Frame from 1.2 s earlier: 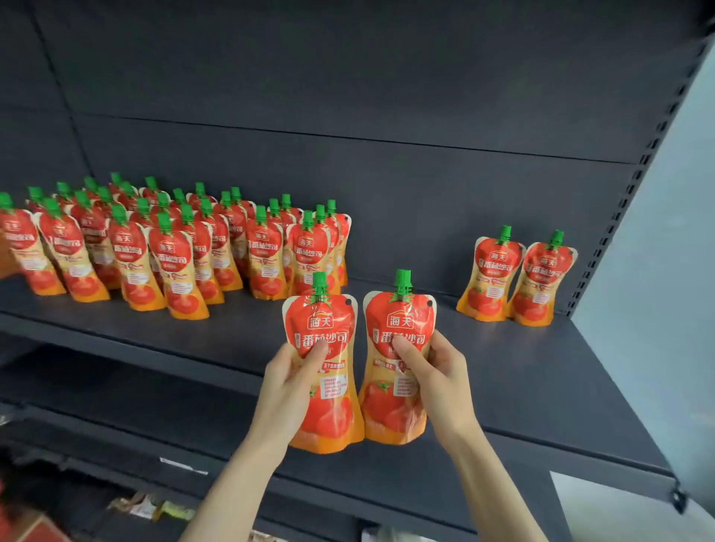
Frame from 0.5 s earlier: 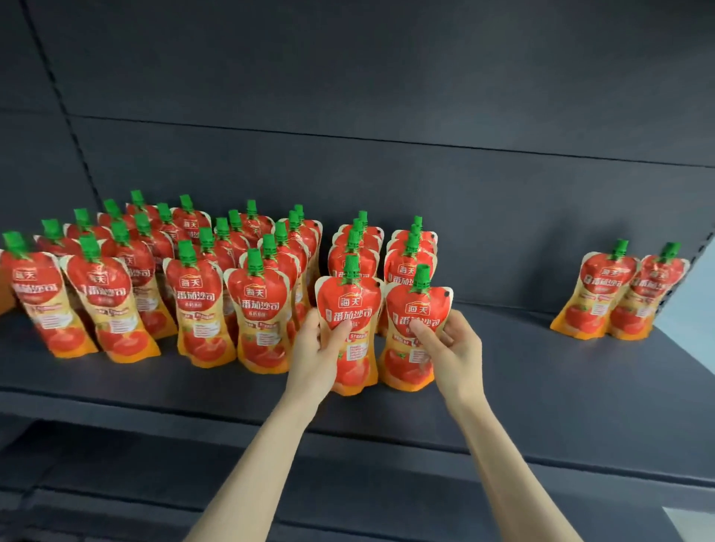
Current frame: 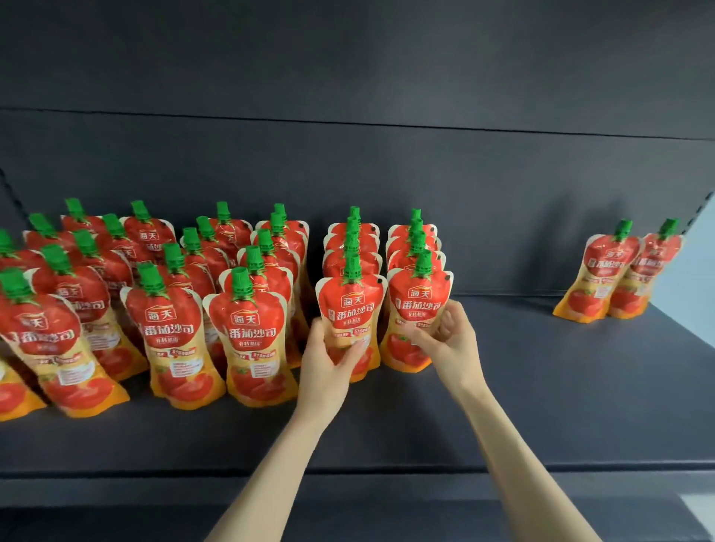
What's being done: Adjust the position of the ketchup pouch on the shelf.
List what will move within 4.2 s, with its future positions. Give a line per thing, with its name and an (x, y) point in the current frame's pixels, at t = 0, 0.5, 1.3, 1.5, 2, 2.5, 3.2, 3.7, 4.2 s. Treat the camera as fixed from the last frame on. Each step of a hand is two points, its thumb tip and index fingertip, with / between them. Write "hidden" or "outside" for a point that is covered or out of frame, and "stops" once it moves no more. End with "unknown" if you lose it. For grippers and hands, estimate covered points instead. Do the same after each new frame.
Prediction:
red ketchup pouch with green cap: (351, 322) (353, 320) (349, 316) (349, 315) (349, 316) (354, 306) stops
red ketchup pouch with green cap: (416, 317) (417, 321) (415, 319) (415, 319) (415, 319) (419, 286) stops
red ketchup pouch with green cap: (600, 276) (600, 276) (600, 276) (600, 276) (600, 276) (600, 276) (600, 276) (600, 276) (618, 279)
red ketchup pouch with green cap: (646, 274) (646, 274) (646, 274) (646, 274) (646, 274) (646, 274) (646, 274) (646, 274) (676, 280)
left hand: (366, 337)/(346, 312) (362, 352)/(326, 317) (356, 348)/(321, 321) (355, 349)/(322, 321) (353, 348)/(323, 322) (364, 371)/(329, 333) (623, 299)/(626, 300) (623, 249)/(589, 239) (633, 252)/(620, 251)
right hand: (403, 326)/(421, 306) (407, 348)/(425, 324) (404, 350)/(426, 321) (403, 349)/(425, 322) (404, 350)/(425, 323) (428, 353)/(443, 330) (691, 300)/(685, 296) (653, 246)/(668, 233) (682, 251)/(676, 254)

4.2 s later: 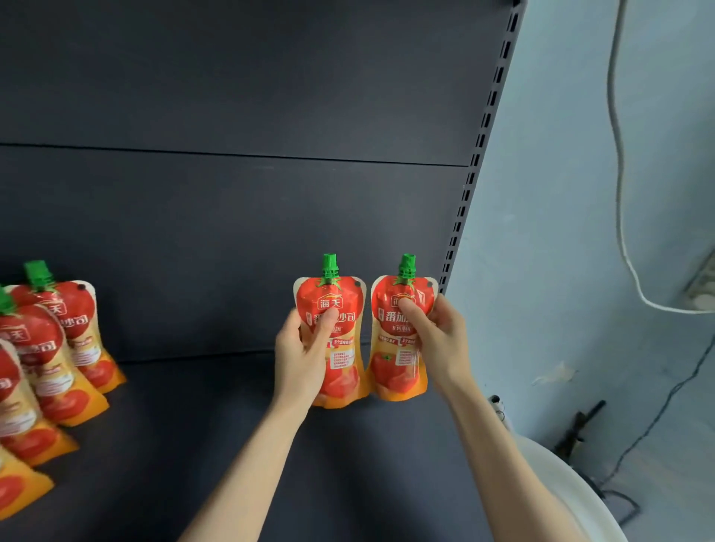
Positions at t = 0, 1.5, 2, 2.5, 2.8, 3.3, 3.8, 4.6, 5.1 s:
red ketchup pouch with green cap: (333, 339) outside outside outside outside outside outside outside outside
red ketchup pouch with green cap: (400, 335) outside outside outside outside outside outside outside outside
left hand: (333, 308)/(330, 304) outside outside outside outside outside outside outside outside
right hand: (401, 300)/(402, 302) outside outside outside outside outside outside outside outside

